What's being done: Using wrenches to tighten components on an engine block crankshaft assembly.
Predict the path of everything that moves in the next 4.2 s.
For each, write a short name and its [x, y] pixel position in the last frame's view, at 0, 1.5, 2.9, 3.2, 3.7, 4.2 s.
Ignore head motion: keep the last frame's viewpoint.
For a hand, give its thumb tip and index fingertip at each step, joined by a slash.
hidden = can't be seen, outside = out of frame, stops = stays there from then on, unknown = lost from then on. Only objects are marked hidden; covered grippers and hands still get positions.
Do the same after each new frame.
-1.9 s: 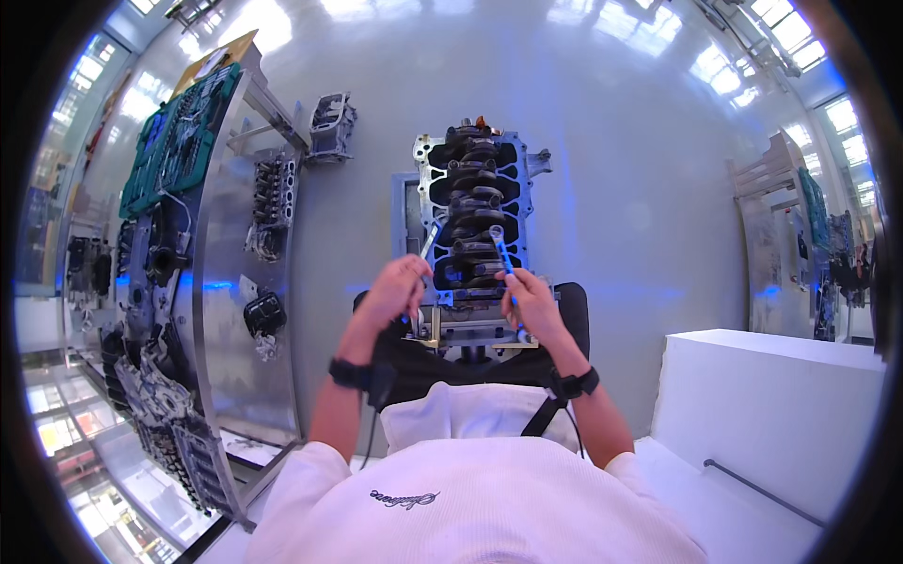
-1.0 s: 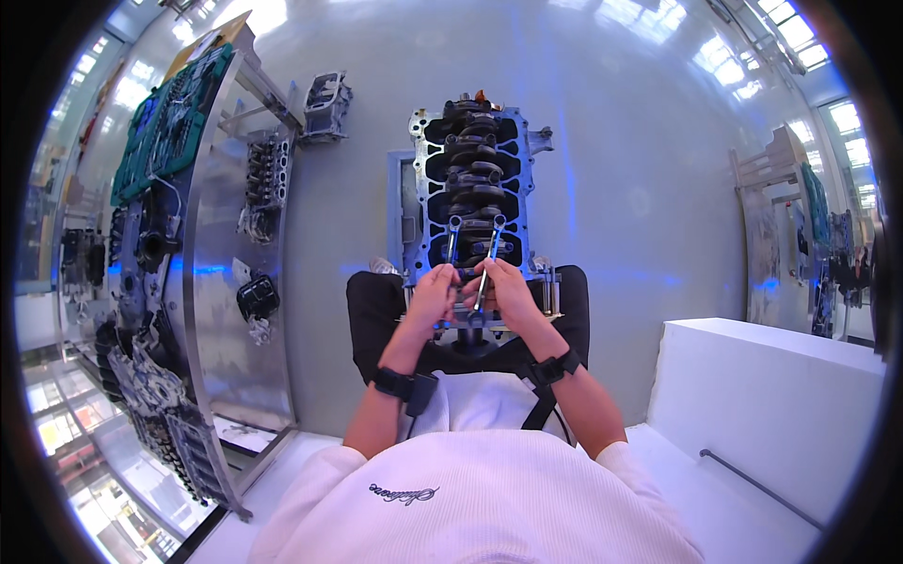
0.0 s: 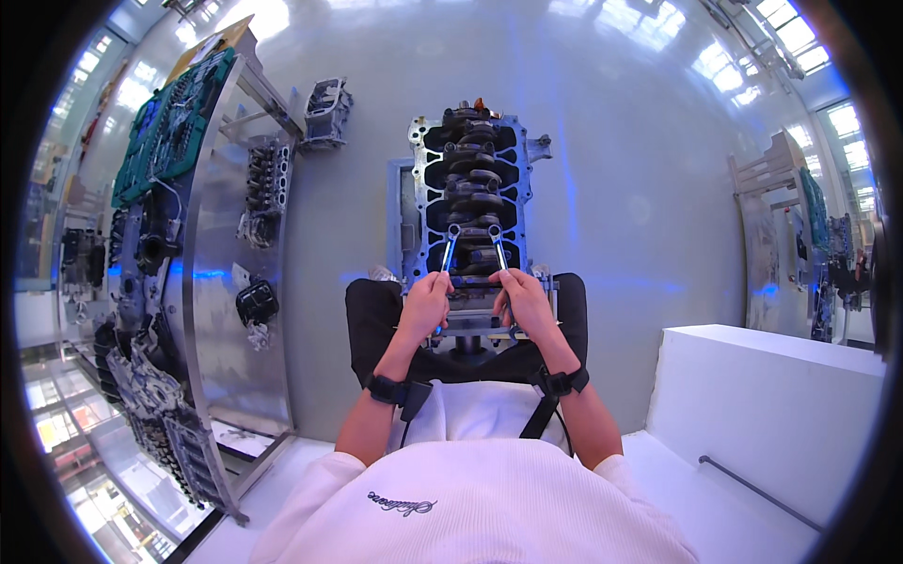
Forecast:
silver combination wrench: [444, 276] [442, 276] [437, 294] [450, 304] [424, 325] [443, 310]
silver combination wrench: [505, 278] [512, 278] [444, 291] [463, 293] [537, 315] [524, 307]
left hand: [447, 275]/[453, 295] [447, 278]/[457, 272] [439, 298]/[453, 301] [460, 305]/[466, 299] [430, 329]/[424, 321] [447, 326]/[456, 320]
right hand: [508, 273]/[495, 283] [513, 271]/[500, 281] [459, 319]/[459, 299] [463, 310]/[469, 289] [544, 312]/[534, 316] [530, 322]/[524, 322]

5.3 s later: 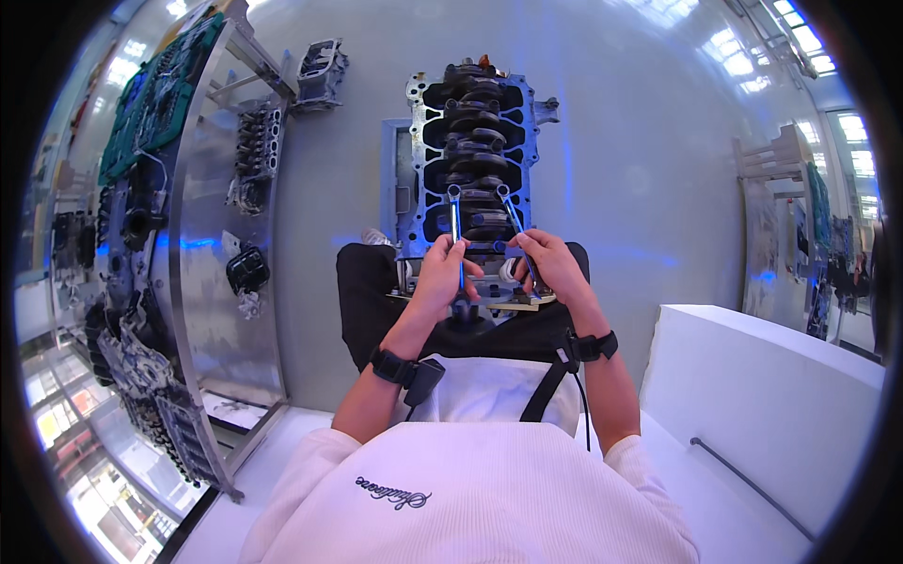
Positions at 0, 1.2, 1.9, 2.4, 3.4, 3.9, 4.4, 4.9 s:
silver combination wrench: [459, 243] [444, 238] [402, 202] [436, 238] [395, 189] [446, 245] [447, 241] [404, 200]
silver combination wrench: [522, 238] [515, 239] [462, 229] [516, 242] [465, 222] [512, 244] [508, 243] [472, 228]
left hand: [461, 242]/[468, 246] [450, 245]/[458, 255] [396, 199]/[395, 213] [441, 246]/[447, 262] [393, 194]/[391, 213] [450, 252]/[457, 270] [449, 246]/[457, 266] [403, 209]/[397, 230]
right hand: [525, 236]/[513, 246] [519, 240]/[507, 252] [460, 232]/[449, 240] [519, 245]/[504, 256] [460, 228]/[445, 237] [517, 243]/[500, 259] [508, 245]/[494, 259] [466, 235]/[452, 246]

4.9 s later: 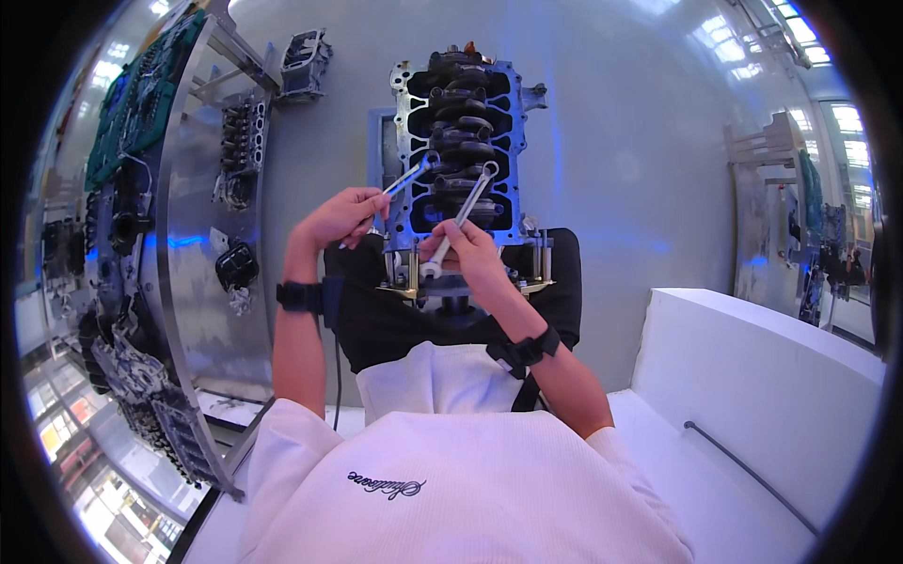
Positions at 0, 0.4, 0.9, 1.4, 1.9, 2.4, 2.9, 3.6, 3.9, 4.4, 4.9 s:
silver combination wrench: [392, 190] [427, 229] [440, 232] [400, 204] [410, 202] [438, 232] [397, 205] [425, 230] [444, 229] [441, 232] [397, 207]
silver combination wrench: [461, 217] [501, 230] [505, 229] [454, 217] [501, 221] [500, 230] [455, 215] [502, 229] [500, 231] [500, 231] [455, 214]
left hand: [391, 200]/[386, 220] [431, 237]/[437, 257] [445, 236]/[453, 256] [392, 205]/[388, 226] [406, 214]/[412, 237] [441, 234]/[449, 255] [392, 206]/[387, 227] [430, 235]/[436, 259] [446, 231]/[455, 253] [443, 236]/[453, 258] [394, 208]/[391, 231]
right hand: [455, 225]/[441, 235] [506, 233]/[488, 245] [509, 233]/[494, 247] [453, 214]/[433, 224] [506, 229]/[488, 241] [503, 230]/[487, 246] [450, 216]/[433, 223] [509, 234]/[491, 247] [501, 236]/[487, 251] [504, 238]/[489, 253] [447, 218]/[432, 225]

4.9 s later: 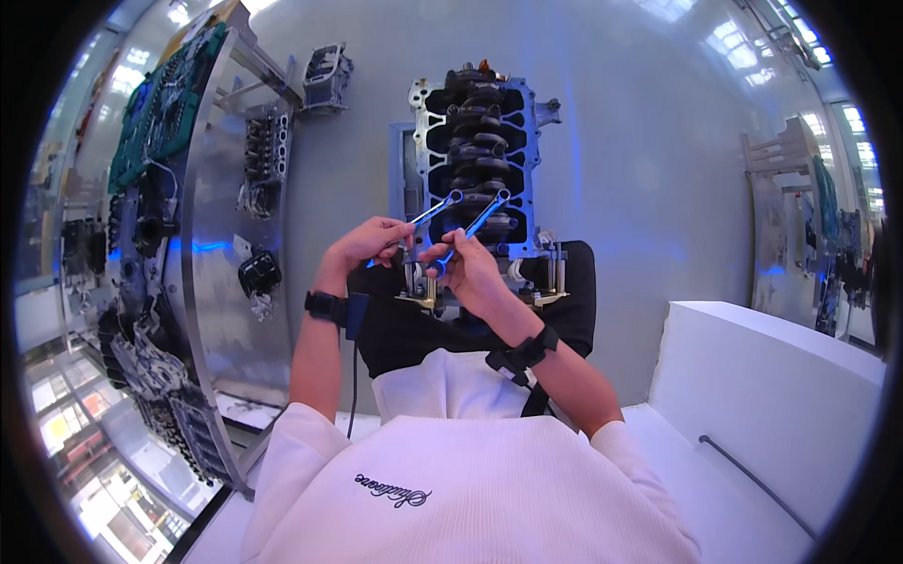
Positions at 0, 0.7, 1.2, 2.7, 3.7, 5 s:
silver combination wrench: [415, 223] [385, 284] [404, 287] [422, 209] [433, 231] [448, 248]
silver combination wrench: [470, 230] [542, 262] [527, 254] [496, 234] [486, 238] [505, 247]
left hand: [411, 223]/[409, 246] [388, 291]/[401, 307] [405, 275]/[415, 293] [423, 231]/[422, 252] [431, 240]/[432, 259] [447, 248]/[455, 270]
right hand: [463, 233]/[448, 240] [546, 277]/[530, 284] [536, 264]/[520, 268] [500, 245]/[482, 251] [486, 245]/[467, 258] [507, 256]/[493, 269]

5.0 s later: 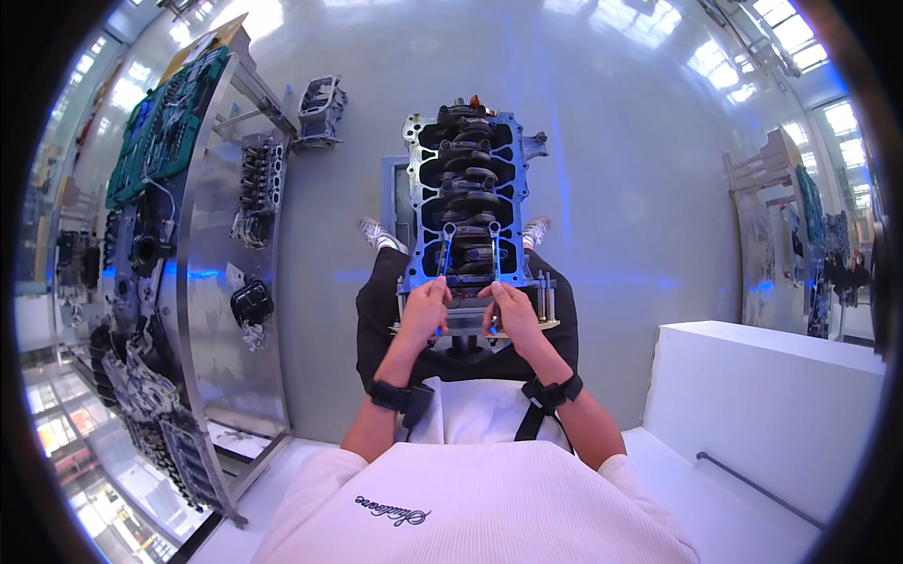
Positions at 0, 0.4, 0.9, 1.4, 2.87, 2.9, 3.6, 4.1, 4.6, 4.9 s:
silver combination wrench: [442, 278] [406, 247] [429, 272] [446, 279] [443, 277] [440, 276] [413, 259] [443, 275] [448, 277] [419, 265]
silver combination wrench: [497, 276] [462, 264] [503, 274] [505, 276] [504, 275] [501, 276] [501, 267] [509, 275] [492, 275] [471, 269]
left hand: [440, 278]/[448, 299] [404, 249]/[391, 269] [429, 279]/[431, 301] [446, 280]/[454, 302] [441, 280]/[450, 297] [440, 279]/[448, 296] [417, 266]/[426, 271] [448, 271]/[456, 287] [454, 274]/[462, 291] [424, 266]/[424, 287]
right hand: [499, 285]/[485, 298] [451, 269]/[437, 279] [508, 285]/[495, 299] [511, 286]/[497, 302] [505, 281]/[494, 302] [499, 282]/[488, 303] [502, 283]/[493, 275] [513, 270]/[501, 283] [496, 267]/[485, 277] [475, 264]/[466, 273]

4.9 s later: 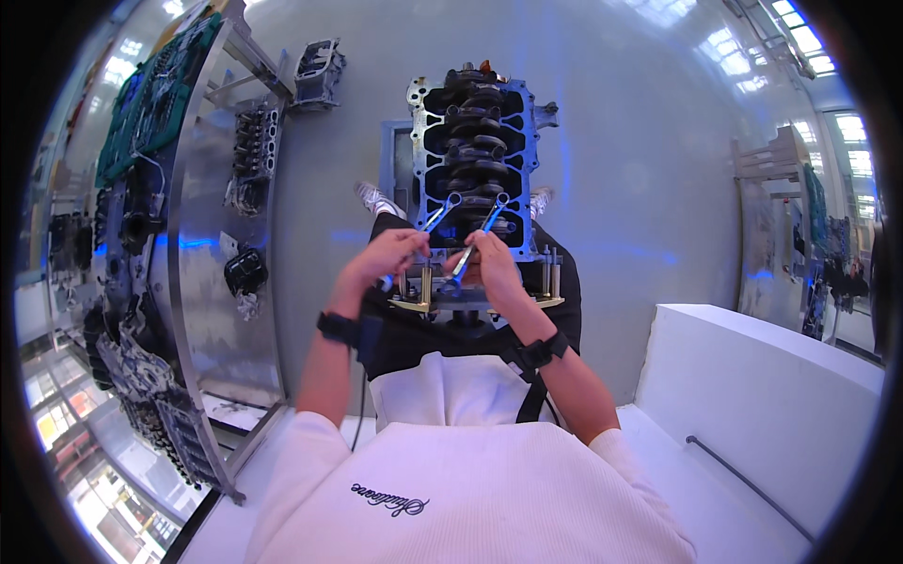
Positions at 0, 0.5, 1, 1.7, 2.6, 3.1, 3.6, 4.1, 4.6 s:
silver combination wrench: [422, 235] [399, 204] [445, 247] [456, 250] [406, 221] [437, 244] [457, 249] [433, 241] [403, 196]
silver combination wrench: [477, 241] [475, 242] [518, 248] [520, 250] [460, 225] [515, 245] [522, 243] [493, 244] [481, 229]
left hand: [427, 236]/[427, 258] [406, 207]/[407, 224] [454, 247]/[460, 257] [460, 248]/[469, 262] [413, 216]/[404, 242] [441, 243]/[452, 263] [461, 244]/[473, 266] [437, 245]/[445, 268] [408, 203]/[412, 223]
right hand: [481, 237]/[471, 245] [475, 239]/[462, 242] [518, 240]/[503, 253] [521, 240]/[507, 259] [459, 222]/[447, 231] [519, 243]/[508, 246] [523, 239]/[514, 247] [493, 242]/[484, 257] [479, 232]/[465, 235]

